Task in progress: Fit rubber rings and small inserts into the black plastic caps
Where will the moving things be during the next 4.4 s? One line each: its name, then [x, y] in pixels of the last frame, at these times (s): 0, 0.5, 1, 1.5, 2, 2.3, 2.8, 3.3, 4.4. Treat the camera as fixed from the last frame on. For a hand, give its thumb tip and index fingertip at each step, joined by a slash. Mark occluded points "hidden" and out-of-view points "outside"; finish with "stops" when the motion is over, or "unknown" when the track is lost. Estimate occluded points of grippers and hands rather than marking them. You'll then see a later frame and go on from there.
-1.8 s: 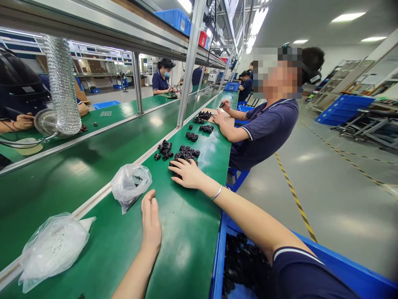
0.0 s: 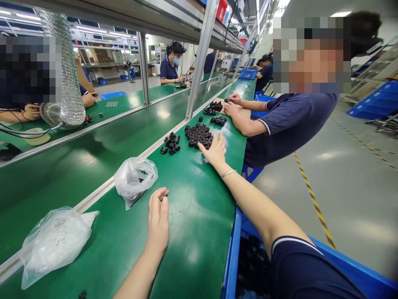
heap of loose black plastic caps: [252, 266] [252, 266] [252, 266] outside outside outside outside outside outside
left hand: [164, 198]/[167, 190] [164, 198]/[167, 190] [184, 212]/[181, 198] outside/[259, 271] outside/[231, 288] outside outside outside unknown
right hand: [199, 144]/[215, 133] [197, 150]/[213, 138] [267, 264]/[260, 244] outside/[329, 293] outside outside outside outside outside

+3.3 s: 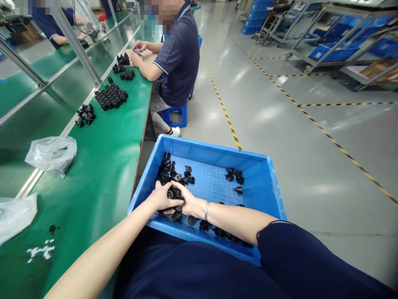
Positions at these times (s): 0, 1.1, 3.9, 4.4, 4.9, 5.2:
heap of loose black plastic caps: [173, 198] [82, 218] outside stops
left hand: [183, 203]/[174, 185] [91, 238]/[56, 217] unknown
right hand: [171, 181]/[167, 191] [51, 214]/[46, 226] unknown

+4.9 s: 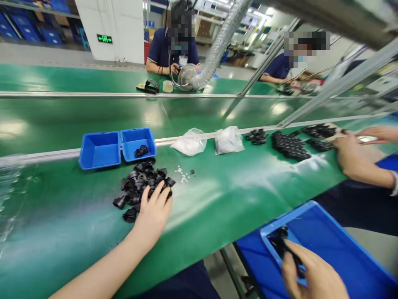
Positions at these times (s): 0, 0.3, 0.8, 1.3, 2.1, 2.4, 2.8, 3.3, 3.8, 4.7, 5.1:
black plastic cap: hidden hidden [180, 214] [182, 219] [176, 229] [171, 221] [170, 217] [170, 216] [174, 215] [170, 213] [169, 213]
small white insert: hidden hidden hidden hidden [186, 183] [187, 194] [170, 215] [171, 214] hidden hidden hidden
left hand: [167, 205]/[174, 199] [168, 205]/[172, 201] [180, 211]/[177, 196] [174, 205]/[178, 200] [179, 220]/[184, 213] [171, 213]/[178, 205] [173, 222]/[177, 205] [172, 223]/[178, 207] [175, 218]/[178, 206] stops
right hand: [283, 251]/[284, 242] [197, 198]/[194, 195] [188, 180]/[188, 183] [187, 180]/[187, 184] [188, 183]/[187, 187] [188, 194]/[187, 197] [175, 219]/[171, 218] [176, 221]/[170, 216] [197, 195]/[192, 193] [177, 213]/[174, 213] [178, 218]/[171, 215]

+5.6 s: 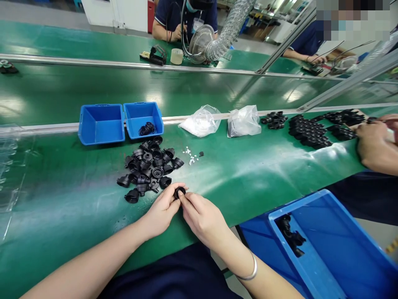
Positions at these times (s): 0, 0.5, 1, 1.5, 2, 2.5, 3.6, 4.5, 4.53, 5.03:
black plastic cap: [180, 193] [179, 194] [181, 199] [184, 209] [199, 199] [295, 132] stops
black plastic cap: hidden hidden hidden hidden hidden [168, 180] [183, 191] [181, 184] [181, 185] [182, 193]
small white insert: hidden hidden hidden hidden hidden hidden [204, 164] [201, 189] [201, 189] [187, 195]
left hand: [183, 200]/[187, 186] [187, 205]/[187, 188] [186, 198]/[189, 193] [185, 206]/[190, 194] [192, 209]/[191, 186] [167, 185]/[167, 173] [195, 197]/[190, 184] [186, 185]/[187, 174] [185, 185]/[187, 174] [188, 201]/[191, 183]
right hand: [185, 208]/[177, 194] [188, 209]/[178, 194] [188, 212]/[186, 193] [185, 214]/[182, 199] [197, 205]/[198, 191] [218, 169]/[217, 168] [206, 165]/[204, 169] [203, 188]/[200, 194] [204, 188]/[201, 194] [193, 199]/[188, 198]

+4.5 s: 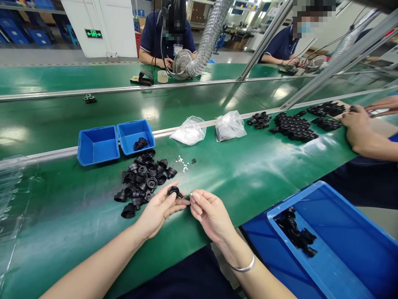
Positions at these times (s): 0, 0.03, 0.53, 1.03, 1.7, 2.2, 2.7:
black plastic cap: [173, 193] [174, 193] [177, 201] [180, 203] [176, 198] stops
small white insert: [192, 195] [192, 194] [180, 202] hidden hidden hidden hidden
left hand: [177, 193]/[180, 182] [177, 193]/[179, 182] [183, 208]/[184, 191] [178, 211]/[185, 193] [183, 206]/[181, 189] stops
right hand: [194, 194]/[192, 200] [194, 193]/[193, 199] [186, 206]/[181, 205] [183, 209]/[176, 206] [198, 167]/[195, 166] [194, 165]/[195, 169] [197, 175]/[201, 177]

